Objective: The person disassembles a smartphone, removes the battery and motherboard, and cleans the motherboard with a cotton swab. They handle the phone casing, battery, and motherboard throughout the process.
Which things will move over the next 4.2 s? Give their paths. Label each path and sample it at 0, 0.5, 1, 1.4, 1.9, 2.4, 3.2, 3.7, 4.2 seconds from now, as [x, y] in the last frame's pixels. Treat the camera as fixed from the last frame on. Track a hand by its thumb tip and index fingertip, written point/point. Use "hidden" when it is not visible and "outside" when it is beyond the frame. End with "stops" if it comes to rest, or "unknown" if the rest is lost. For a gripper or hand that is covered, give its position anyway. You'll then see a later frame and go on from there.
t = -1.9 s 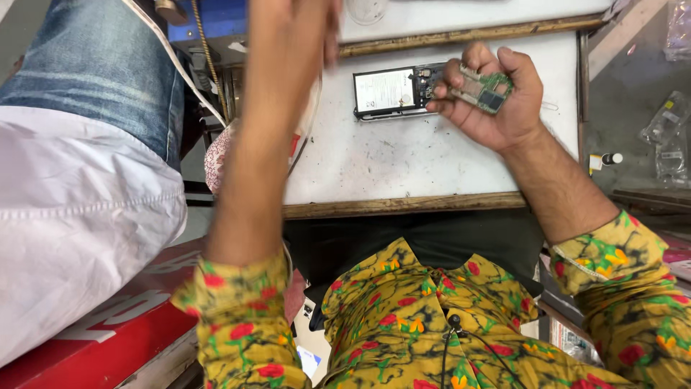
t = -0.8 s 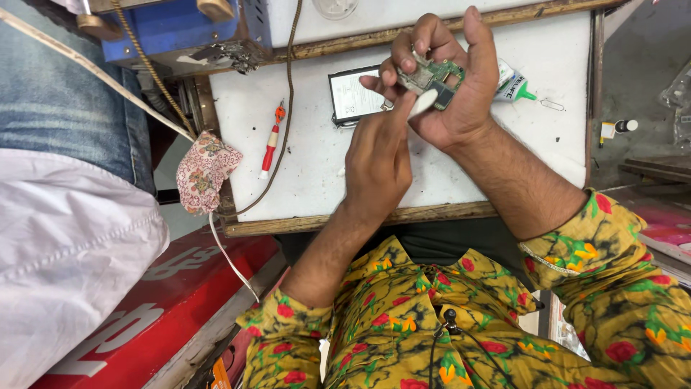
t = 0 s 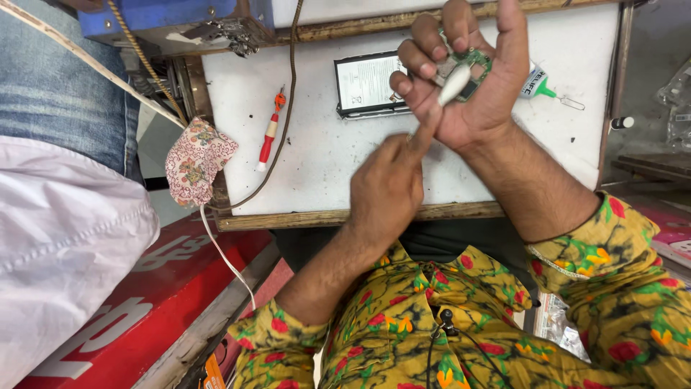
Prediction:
green phone motherboard: [462, 71] [458, 74] [463, 72] [447, 69] [454, 65] [453, 68] [451, 67] [469, 61] [457, 82]
white cleaning brush: [443, 99] [446, 116] [435, 126] [435, 94] [434, 85] [428, 99] [427, 93] [426, 128] [446, 96]
left hand: [413, 159]/[435, 111] [425, 163]/[450, 108] [415, 160]/[439, 113] [409, 162]/[437, 113] [408, 157]/[433, 112] [410, 161]/[433, 111] [413, 158]/[431, 110] [407, 171]/[431, 122] [433, 159]/[441, 103]
right hand: outside/[468, 54] outside/[467, 54] outside/[463, 52] outside/[455, 36] [486, 2]/[450, 31] [483, 1]/[452, 39] [483, 3]/[451, 34] outside/[465, 22] [498, 6]/[468, 40]

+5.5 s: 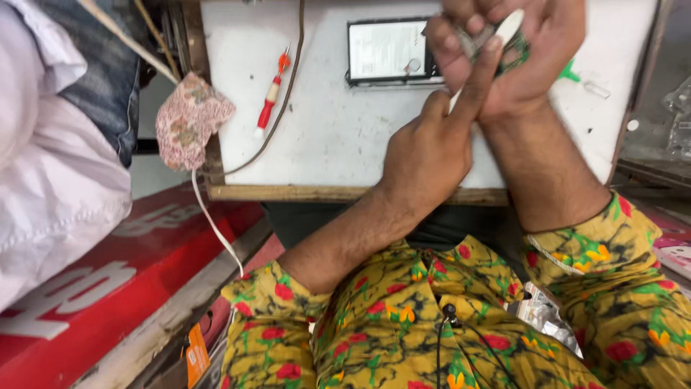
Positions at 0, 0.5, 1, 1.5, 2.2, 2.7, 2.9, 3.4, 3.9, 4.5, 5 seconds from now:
green phone motherboard: [497, 50] [491, 54] [495, 63] [497, 59] [489, 53] [499, 64] [494, 69] [502, 62] [493, 63] [498, 56] [469, 61]
white cleaning brush: [484, 56] [485, 76] [478, 96] [484, 107] [475, 78] [469, 72] [459, 104] [464, 107] [472, 88] [414, 111] [425, 60]
left hand: [463, 146]/[486, 92] [463, 148]/[484, 90] [455, 154]/[475, 94] [459, 148]/[480, 89] [454, 148]/[474, 93] [442, 145]/[473, 94] [437, 143]/[472, 93] [440, 142]/[470, 90] [442, 144]/[474, 92] [431, 153]/[415, 111] [446, 101]/[441, 89]
right hand: outside/[516, 20] outside/[510, 17] outside outside outside/[504, 5] outside/[505, 9] outside/[503, 6] outside/[503, 5] outside/[500, 16] outside [503, 22]/outside

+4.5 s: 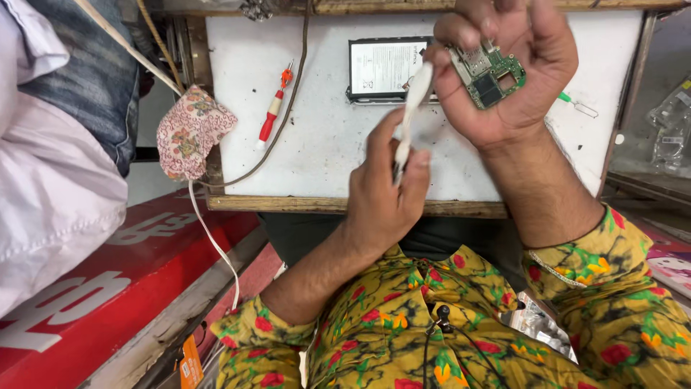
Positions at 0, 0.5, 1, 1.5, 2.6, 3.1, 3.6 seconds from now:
green phone motherboard: [486, 71] [460, 75] [472, 59] [482, 65] [487, 71] [479, 72] [478, 71]
white cleaning brush: [408, 121] [418, 73] [413, 98] [447, 127] [454, 92] [438, 111] [442, 99]
left hand: [424, 161]/[409, 121] [438, 112]/[433, 101] [407, 126]/[397, 85] [423, 152]/[448, 107] [420, 141]/[448, 96] [409, 146]/[442, 97] [413, 142]/[441, 92]
right hand: [547, 10]/[504, 20] [491, 40]/outside [527, 1]/[484, 29] [515, 15]/[484, 38] [522, 18]/[498, 44] [504, 23]/[475, 38] [509, 16]/[471, 46]

